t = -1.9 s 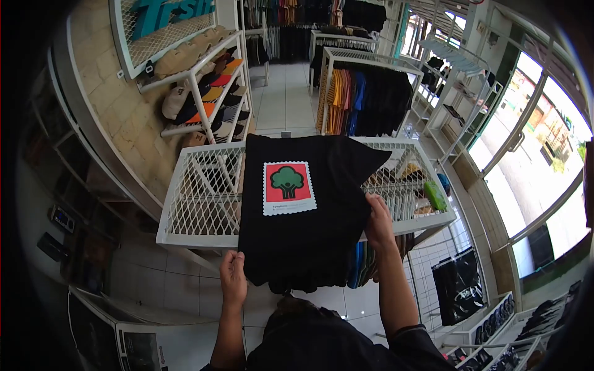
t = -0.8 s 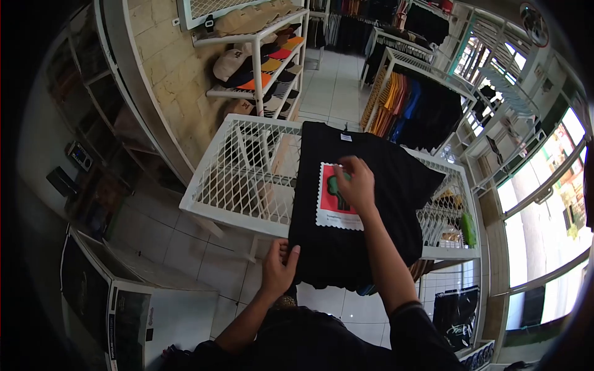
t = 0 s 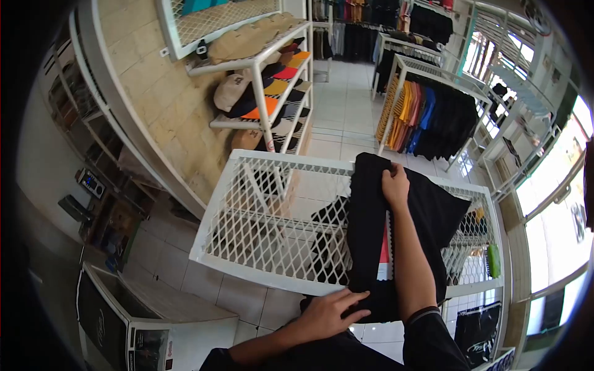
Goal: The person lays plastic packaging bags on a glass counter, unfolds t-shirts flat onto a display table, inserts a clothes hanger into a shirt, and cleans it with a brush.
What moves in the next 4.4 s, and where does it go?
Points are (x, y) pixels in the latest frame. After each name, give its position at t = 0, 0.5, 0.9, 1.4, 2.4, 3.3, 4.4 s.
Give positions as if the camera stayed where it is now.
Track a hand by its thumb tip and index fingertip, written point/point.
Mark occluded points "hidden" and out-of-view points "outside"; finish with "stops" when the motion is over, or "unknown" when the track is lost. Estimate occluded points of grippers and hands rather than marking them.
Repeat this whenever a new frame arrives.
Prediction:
black t-shirt with tree stamp print: (385, 257) (385, 254) (383, 256) (364, 256) (362, 257) (365, 272) (363, 279)
left hand: (367, 313)/(366, 295) (357, 180)/(352, 174) (348, 159)/(345, 161) (290, 123)/(284, 126) (306, 303)/(296, 304) (289, 298)/(306, 289) (278, 283)/(286, 275)
right hand: (385, 170)/(391, 164) (387, 177)/(394, 171) (398, 171)/(397, 173) (396, 173)/(397, 174) (396, 189)/(403, 185) (430, 300)/(428, 297) (437, 275)/(434, 273)

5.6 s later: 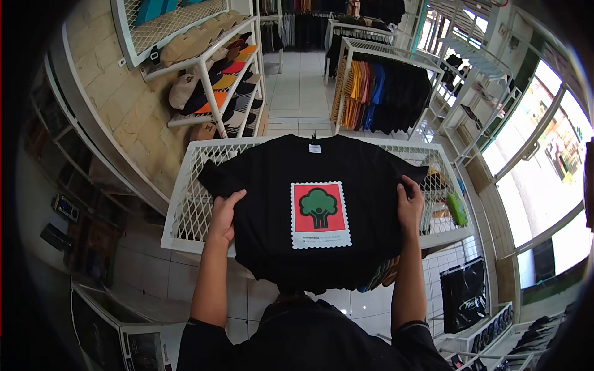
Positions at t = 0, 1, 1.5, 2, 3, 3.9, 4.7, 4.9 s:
black t-shirt with tree stamp print: (320, 234) (317, 189) (316, 180) (316, 188) (317, 182) (318, 186) (328, 196) (328, 196)
left hand: (243, 191)/(241, 191) (249, 153)/(243, 148) (256, 211)/(233, 186) (247, 272)/(222, 258) (234, 193)/(231, 189) (246, 264)/(226, 247) (360, 329)/(372, 306) (348, 349)/(366, 332)
right hand: (400, 185)/(403, 176) (384, 158)/(395, 147) (389, 199)/(404, 182) (392, 255)/(416, 237) (413, 193)/(416, 189) (404, 243)/(414, 234) (384, 335)/(399, 330) (371, 364)/(383, 363)

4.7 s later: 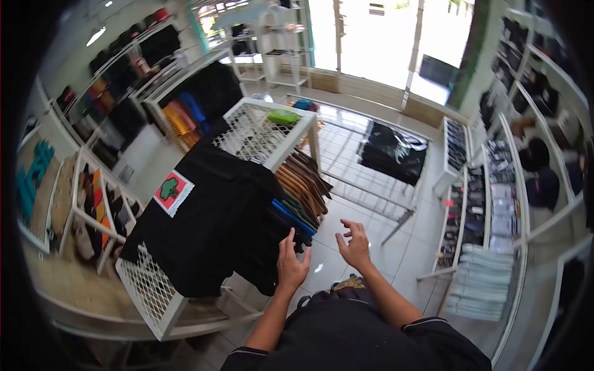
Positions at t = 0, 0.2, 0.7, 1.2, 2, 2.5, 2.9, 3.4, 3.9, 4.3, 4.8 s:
white hanger with red logo: hidden hidden hidden (483, 313) (484, 330) (443, 320) (420, 269) (334, 237) (291, 208) (278, 215) (280, 217)
left hand: (309, 250)/(292, 229) (326, 272)/(318, 247) (387, 322)/(395, 307) (450, 334)/(457, 326) (468, 323)/(472, 318) (413, 324)/(409, 328) (351, 290)/(354, 272) (304, 258)/(301, 247) (236, 264)/(220, 264) (231, 273)/(215, 266) (227, 273)/(224, 270)
right hand: (338, 235)/(342, 221) (362, 262)/(369, 251) (419, 323)/(427, 319) (471, 321)/(472, 320) (480, 322)/(479, 325) (426, 325)/(433, 326) (413, 289)/(416, 280) (342, 249)/(344, 225) (305, 211)/(290, 192) (293, 213)/(274, 201) (295, 214)/(277, 202)

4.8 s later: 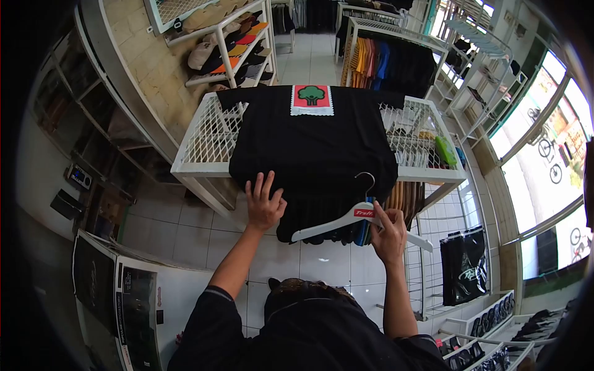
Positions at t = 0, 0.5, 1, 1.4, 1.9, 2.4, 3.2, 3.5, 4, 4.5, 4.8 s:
white hanger with red logo: (364, 213) (332, 236) (302, 208) (363, 197) (371, 189) (368, 186) hidden hidden hidden hidden hidden
left hand: (279, 196)/(280, 192) (257, 188)/(259, 180) (255, 188)/(255, 184) (253, 202)/(253, 196) (257, 211)/(256, 206) (282, 162)/(280, 153) (282, 161)/(278, 153) (281, 158)/(276, 150) (277, 160)/(271, 152) (278, 176)/(278, 165) (284, 166)/(280, 163)
right hand: (374, 225)/(377, 202) (347, 242)/(347, 228) (317, 218)/(317, 204) (355, 198)/(368, 187) (353, 176)/(356, 152) (345, 172)/(345, 158) (405, 182)/(406, 169) (408, 208)/(408, 195) (399, 225)/(401, 209) (384, 169)/(394, 164) (387, 177)/(394, 165)

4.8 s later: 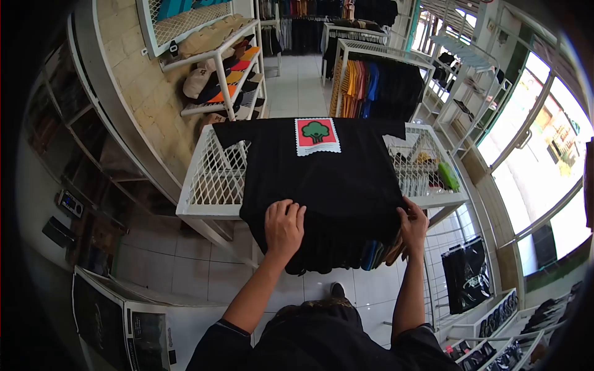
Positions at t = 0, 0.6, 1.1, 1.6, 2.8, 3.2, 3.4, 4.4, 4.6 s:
left hand: (303, 209)/(297, 205) (303, 206)/(283, 189) (302, 206)/(281, 187) (298, 188)/(281, 186) (296, 190)/(284, 173) (297, 186)/(281, 169) (296, 177)/(279, 168) (289, 168)/(277, 162) (286, 167)/(274, 158)
right hand: (399, 209)/(404, 197) (402, 208)/(405, 201) (354, 185)/(359, 183) (348, 186)/(359, 186) (347, 186)/(368, 174) (346, 190)/(373, 164) (345, 193)/(373, 161) (351, 164)/(363, 155) (350, 165)/(362, 154)

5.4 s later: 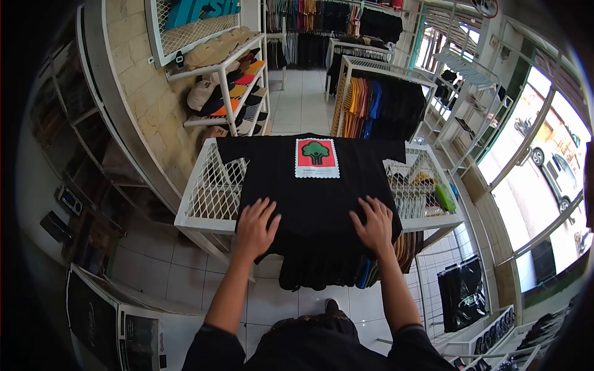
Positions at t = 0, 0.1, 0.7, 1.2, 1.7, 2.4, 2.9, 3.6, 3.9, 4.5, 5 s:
black t-shirt with tree stamp print: (317, 182) (317, 182) (314, 203) (313, 208) (313, 208) (313, 208) (313, 208) (313, 202) (314, 200) (310, 187) (294, 233)
white hanger with red logo: hidden hidden hidden hidden hidden (308, 144) (312, 141) (312, 130) (311, 122) (316, 100) (331, 114)
left hand: (279, 218)/(273, 203) (271, 234)/(267, 219) (252, 253)/(254, 252) (279, 212)/(272, 205) (283, 216)/(274, 194) (283, 218)/(273, 193) (283, 197)/(265, 186) (284, 202)/(265, 183) (285, 202)/(266, 183) (285, 197)/(272, 179) (298, 144)/(281, 127)
right hand: (353, 215)/(363, 198) (359, 231)/(366, 213) (367, 256)/(366, 252) (342, 209)/(353, 206) (338, 212)/(367, 193) (315, 153)/(319, 152) (313, 138)/(317, 141) (312, 109)/(316, 112) (312, 100)/(316, 103) (321, 66)/(324, 70) (357, 53)/(363, 51)

